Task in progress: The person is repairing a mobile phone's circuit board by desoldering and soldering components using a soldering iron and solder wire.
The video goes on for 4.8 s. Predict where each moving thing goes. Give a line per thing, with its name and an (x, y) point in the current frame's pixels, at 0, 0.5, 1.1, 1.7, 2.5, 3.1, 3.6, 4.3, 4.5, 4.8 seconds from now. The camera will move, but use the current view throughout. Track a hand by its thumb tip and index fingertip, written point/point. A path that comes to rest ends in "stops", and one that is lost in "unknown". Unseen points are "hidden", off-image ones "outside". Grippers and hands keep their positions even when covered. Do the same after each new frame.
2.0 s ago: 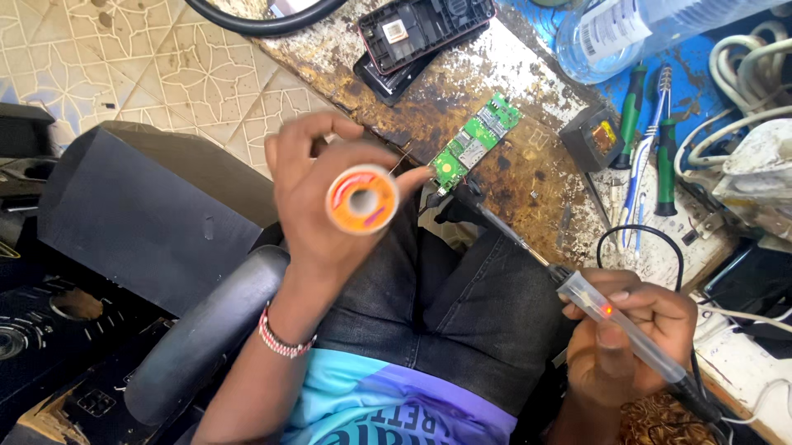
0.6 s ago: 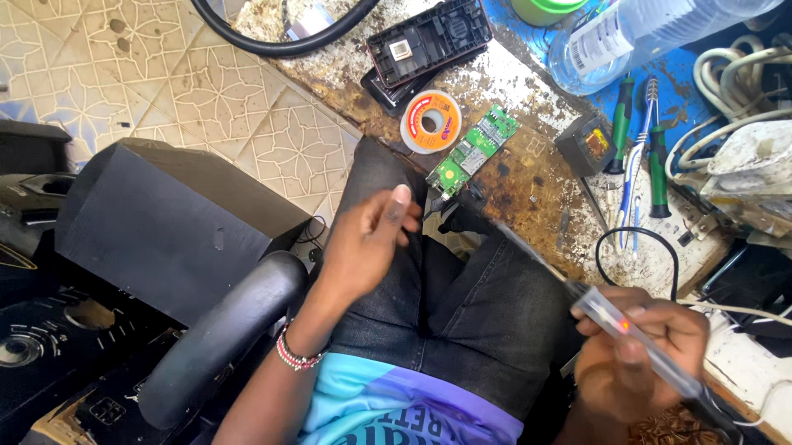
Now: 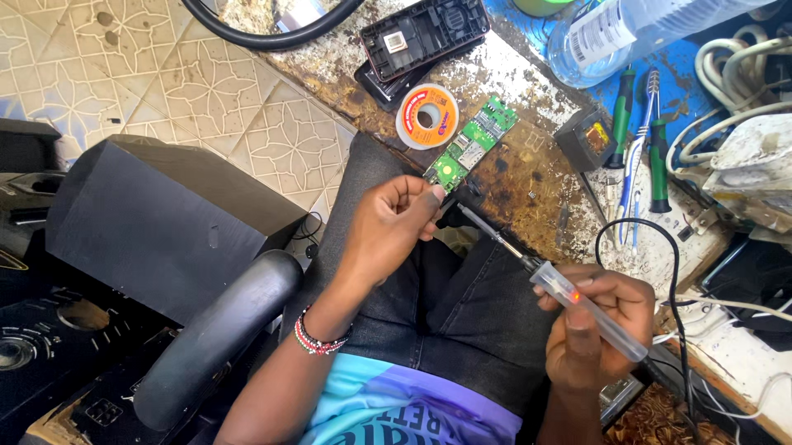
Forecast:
soldering iron with clear handle: (553, 282) (541, 278) (535, 274) (556, 283) (578, 299) (579, 307) (548, 279) stops
green phone circuit board with screen: (470, 145) (470, 147) (470, 148) (467, 151) (477, 146) (489, 145) stops
left hand: (440, 189)/(437, 207) (437, 196)/(431, 216) (439, 193)/(434, 213) (433, 186)/(417, 180) (449, 198)/(459, 206) (454, 195)/(456, 211) (456, 197)/(453, 217) stops
right hand: (578, 306)/(588, 289) (567, 305)/(575, 283) (559, 300)/(570, 281) (579, 305)/(588, 290) (606, 330)/(614, 307) (607, 339)/(612, 312) (566, 303)/(575, 285) stops

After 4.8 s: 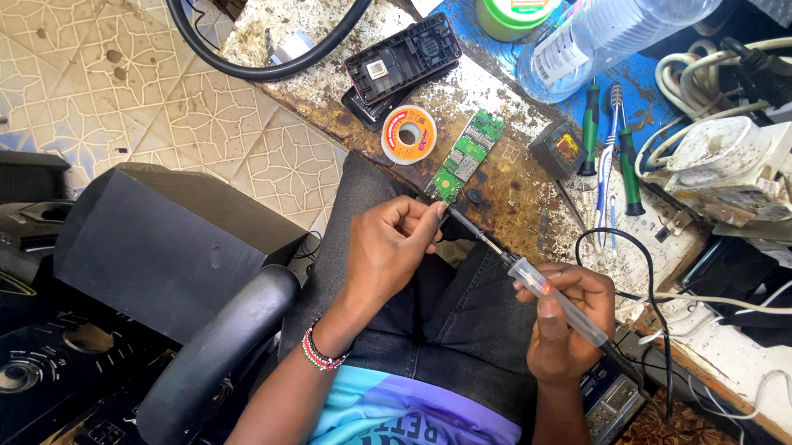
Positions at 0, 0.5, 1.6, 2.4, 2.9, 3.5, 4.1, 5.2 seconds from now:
soldering iron with clear handle: (527, 276) (527, 276) (601, 319) (549, 259) (593, 279) (592, 278) (577, 272) (530, 264)
green phone circuit board with screen: (467, 156) (466, 157) (475, 185) (475, 185) (490, 203) (485, 204) (501, 199) (491, 190)
left hand: (442, 207)/(438, 228) (443, 207)/(438, 230) (483, 271)/(483, 264) (470, 233)/(472, 248) (496, 229)/(497, 260) (493, 229)/(499, 257) (490, 232)/(498, 259) (459, 226)/(462, 206)
right hand: (546, 297)/(555, 281) (545, 299)/(557, 280) (625, 351)/(635, 327) (520, 264)/(511, 266) (544, 281)/(561, 297) (533, 278)/(557, 292) (527, 278)/(546, 291) (492, 262)/(500, 265)

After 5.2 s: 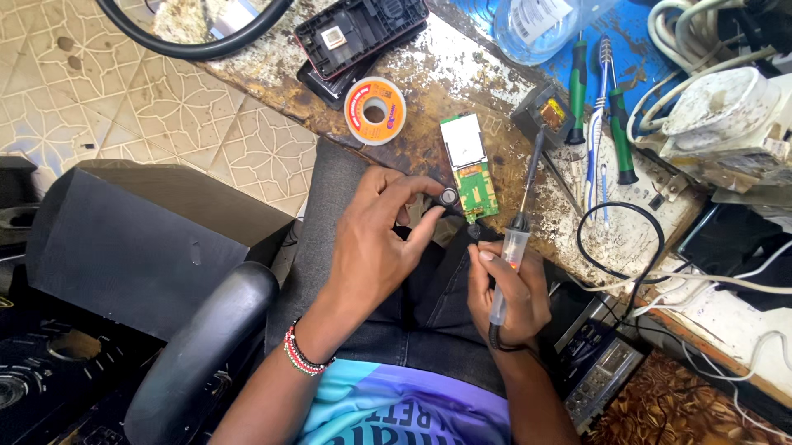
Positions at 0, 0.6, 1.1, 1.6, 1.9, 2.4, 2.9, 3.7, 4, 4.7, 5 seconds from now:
orange solder wire spool: (375, 111) (375, 114) (404, 248) (408, 262) (419, 235) (425, 237) (418, 245) (407, 243) (411, 248) (439, 240) (428, 242)
soldering iron with clear handle: (515, 245) (521, 245) (540, 282) (555, 282) (602, 287) (583, 283) (571, 277) (596, 286) stops
green phone circuit board with screen: (469, 167) (469, 167) (469, 167) (469, 167) (469, 167) (469, 167) (469, 167) (480, 152) (469, 163) (477, 164) (477, 164)
left hand: (437, 209)/(438, 187) (394, 142)/(346, 96) (427, 275)/(429, 245) (456, 274)/(444, 271) (457, 230)/(449, 222) (460, 227)/(452, 212) (444, 235)/(464, 240) (441, 232)/(449, 249) (450, 244)/(469, 235) (452, 244)/(455, 235) (471, 246)/(456, 230)
right hand: (475, 244)/(483, 248) (477, 254)/(491, 258) (489, 321)/(513, 309) (535, 305)/(512, 289) (621, 319)/(621, 286) (612, 303)/(618, 293) (555, 320)/(556, 298) (588, 333)/(590, 309) (591, 331)/(591, 304) (631, 328)/(627, 295) (626, 317)/(621, 292)

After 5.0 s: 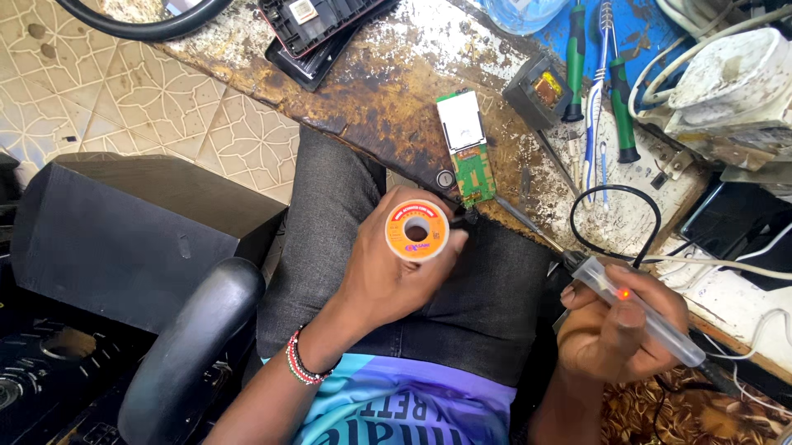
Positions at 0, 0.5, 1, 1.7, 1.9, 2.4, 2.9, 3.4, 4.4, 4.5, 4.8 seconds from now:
soldering iron with clear handle: (595, 276) (585, 275) (581, 270) stops
left hand: (461, 235)/(446, 218) (452, 215)/(445, 207) stops
right hand: (627, 306)/(622, 278) (620, 302)/(615, 277) (616, 292)/(611, 273) stops

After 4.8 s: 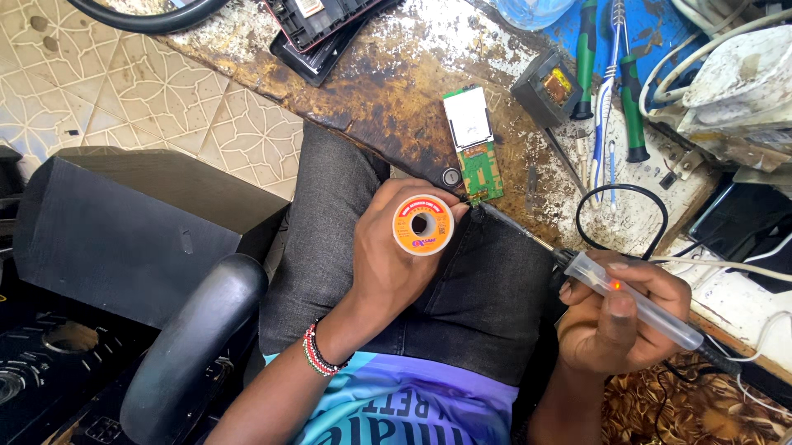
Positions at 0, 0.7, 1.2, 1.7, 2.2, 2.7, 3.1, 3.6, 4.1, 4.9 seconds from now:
orange solder wire spool: (423, 225) (422, 225) (418, 224) (435, 228) (401, 245) (394, 247) (415, 249) (428, 244) stops
soldering iron with clear handle: (588, 271) (588, 270) (588, 271) (631, 293) (642, 299) (634, 297) (642, 307) (587, 279) stops
green phone circuit board with screen: (473, 145) (473, 145) (473, 145) (473, 145) (452, 140) (444, 148) (474, 153) (479, 155) stops
left hand: (463, 211)/(453, 204) (461, 208)/(454, 206) (460, 208)/(451, 206) (488, 232)/(470, 244) (450, 236)/(470, 246) (441, 240)/(458, 252) (476, 249)/(453, 267) (475, 239)/(464, 238) stops
right hand: (623, 296)/(619, 274) (623, 296)/(620, 274) (623, 294)/(621, 274) (673, 329)/(668, 302) (686, 334)/(681, 313) (677, 332)/(672, 312) (693, 346)/(686, 318) (623, 302)/(617, 282) stops

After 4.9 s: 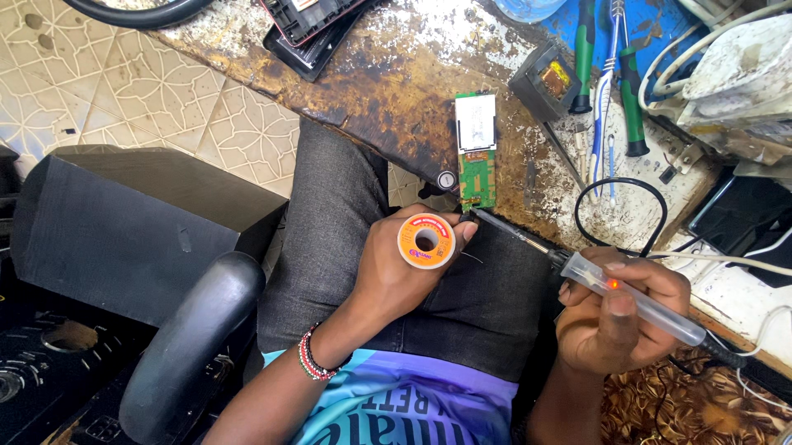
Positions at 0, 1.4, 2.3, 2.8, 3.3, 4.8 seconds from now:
orange solder wire spool: (426, 241) (426, 241) (426, 241) (423, 240) (399, 239) (413, 251)
soldering iron with clear handle: (585, 272) (585, 271) (585, 272) (609, 287) (646, 298) (631, 304)
green phone circuit board with screen: (476, 150) (476, 151) (477, 151) (475, 151) (458, 144) (486, 163)
left hand: (471, 233)/(459, 232) (471, 234)/(459, 235) (472, 235)/(461, 235) (471, 233)/(458, 234) (441, 233)/(456, 239) (460, 234)/(467, 252)
right hand: (622, 295)/(616, 272) (622, 295)/(618, 275) (622, 293)/(618, 275) (645, 316)/(643, 292) (691, 327)/(687, 310) (683, 340)/(673, 314)

